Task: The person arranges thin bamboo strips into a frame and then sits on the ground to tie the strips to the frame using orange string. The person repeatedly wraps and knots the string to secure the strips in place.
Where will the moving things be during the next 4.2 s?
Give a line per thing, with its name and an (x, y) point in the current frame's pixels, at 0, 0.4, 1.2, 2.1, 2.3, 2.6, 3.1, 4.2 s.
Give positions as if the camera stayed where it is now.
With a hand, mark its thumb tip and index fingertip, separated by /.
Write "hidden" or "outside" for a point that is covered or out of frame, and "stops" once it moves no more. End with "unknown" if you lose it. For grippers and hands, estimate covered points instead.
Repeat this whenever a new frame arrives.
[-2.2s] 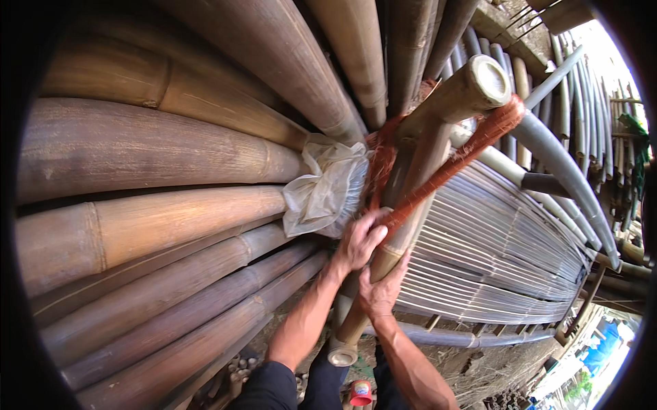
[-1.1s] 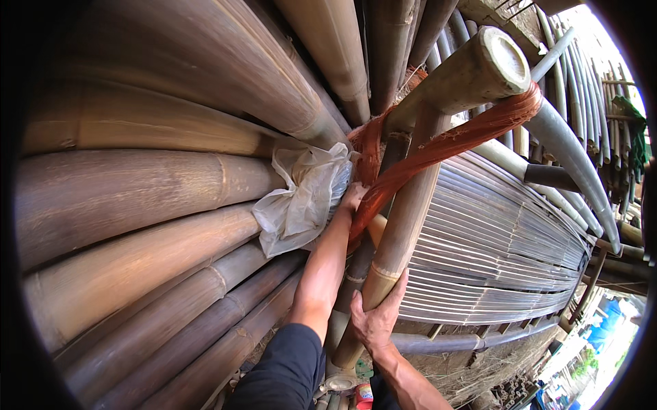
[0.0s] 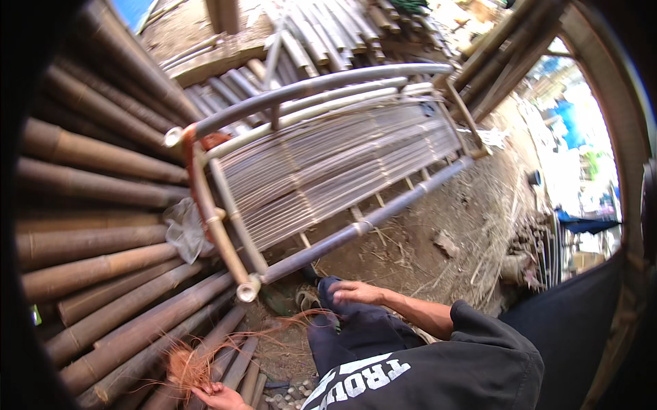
tangled bundle of orange string: (189, 367) (329, 339) (342, 255) (358, 227) (362, 226) (324, 211) (244, 188) (299, 200)
left hand: (192, 389)/(205, 389) (332, 353)/(330, 359) (345, 276)/(349, 279) (356, 237)/(354, 245) (353, 233)/(350, 240) (313, 214)/(304, 217) (232, 192)/(224, 195) (305, 201)/(301, 195)
right hand: (339, 300)/(338, 298) (406, 311)/(411, 313) (370, 239)/(367, 226) (381, 220)/(375, 214) (383, 203)/(376, 205) (424, 172)/(422, 178) (482, 172)/(479, 173) (411, 217)/(408, 219)

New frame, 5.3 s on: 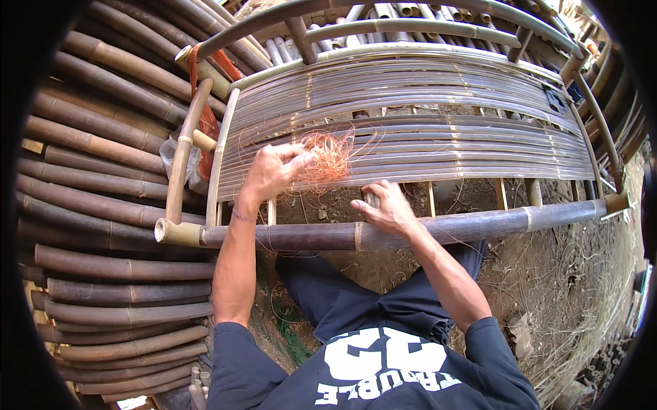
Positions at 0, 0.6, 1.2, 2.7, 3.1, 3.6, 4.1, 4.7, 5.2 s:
tangled bundle of orange string: (323, 159) (371, 211) (309, 286) (274, 259) (245, 249) (280, 223) (278, 219) (254, 234) (293, 244)
left hand: (306, 155)/(303, 156) (368, 213)/(363, 192) (298, 267)/(300, 272) (254, 240)/(259, 238) (226, 232)/(229, 233) (279, 217)/(269, 189) (278, 229)/(275, 227) (231, 233)/(231, 230) (276, 255)/(270, 234)
right hand: (362, 203)/(369, 188) (476, 155)/(463, 158) (579, 152)/(577, 157) (431, 152)/(420, 169) (574, 187)/(574, 190) (549, 220)/(555, 206) (379, 211)/(382, 206) (586, 214)/(583, 207) (403, 266)/(402, 241)

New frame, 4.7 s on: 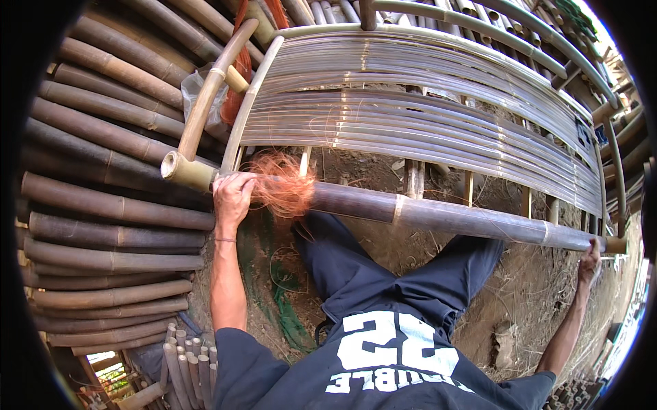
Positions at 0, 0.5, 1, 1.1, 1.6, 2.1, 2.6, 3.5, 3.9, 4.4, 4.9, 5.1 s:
tangled bundle of orange string: (280, 187) (338, 202) (351, 226) (359, 228) (354, 231) (350, 245) (233, 214) (166, 213) (185, 196) (164, 194) (160, 189) (179, 195)
left hand: (255, 181)/(254, 178) (314, 211)/(314, 186) (356, 240)/(355, 221) (365, 248)/(365, 232) (361, 282)/(351, 270) (339, 223)/(336, 214) (190, 212)/(192, 205) (150, 184)/(145, 188) (166, 165)/(159, 163) (144, 163)/(137, 162) (142, 159)/(130, 162) (162, 166)/(151, 164)
right hand: (592, 245)/(591, 238) (435, 249)/(442, 224) (364, 227)/(361, 223) (371, 239)/(373, 227) (380, 226)/(389, 210) (389, 253)/(385, 245) (457, 262)/(439, 241) (596, 295)/(592, 296) (436, 274)/(451, 244) (410, 269)/(411, 248) (383, 261)/(377, 272) (442, 223)/(435, 232)

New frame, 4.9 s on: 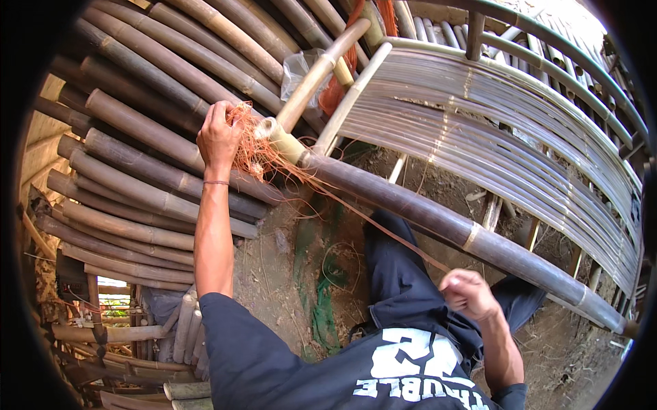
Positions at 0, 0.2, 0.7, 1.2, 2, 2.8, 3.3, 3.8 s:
tangled bundle of orange string: (254, 147) (274, 158) (377, 268) (365, 280) (360, 236) (382, 258) (336, 238) (307, 215)
left hand: (243, 112)/(230, 111) (264, 125)/(254, 119) (392, 255)/(385, 241) (368, 274)/(370, 261) (356, 225)/(353, 213) (371, 259)/(378, 234) (303, 215)/(303, 211) (291, 195)/(289, 198)
right hand: (448, 278)/(440, 286) (509, 257)/(501, 263) (621, 298)/(615, 310) (623, 316)/(620, 323) unknown

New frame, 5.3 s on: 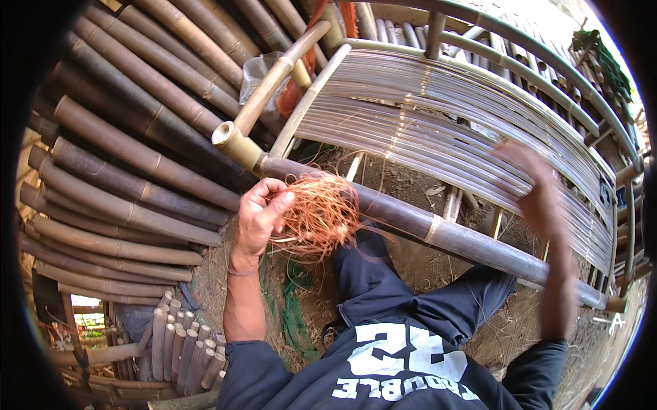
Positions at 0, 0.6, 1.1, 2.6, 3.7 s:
tangled bundle of orange string: (317, 213) (361, 219) (294, 208) (258, 213) (361, 273)
left hand: (293, 191)/(291, 191) (343, 201)/(338, 193) (254, 189)/(251, 190) (226, 178)/(222, 178) (360, 272)/(364, 260)
right hand: (512, 183)/(510, 152) (507, 206)/(490, 203) (613, 322)/(615, 319) (518, 273)/(509, 279) (391, 265)/(395, 256)

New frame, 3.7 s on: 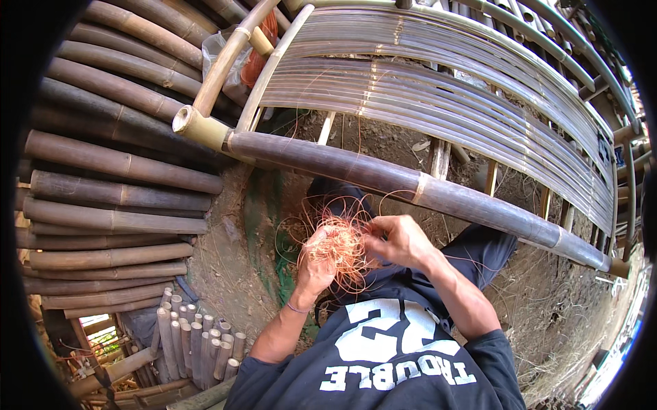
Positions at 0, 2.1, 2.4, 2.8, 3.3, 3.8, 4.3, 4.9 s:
tangled bundle of orange string: (340, 249) hidden (266, 225) (280, 235) (282, 216) (310, 235) (344, 270) (372, 265)
left hand: (339, 248)/(341, 234) (300, 212)/(287, 184) (398, 261)/(390, 253) (454, 268)/(440, 265) (442, 265)/(430, 256) (349, 244)/(346, 242) (362, 233)/(373, 239) (376, 248)/(376, 245)

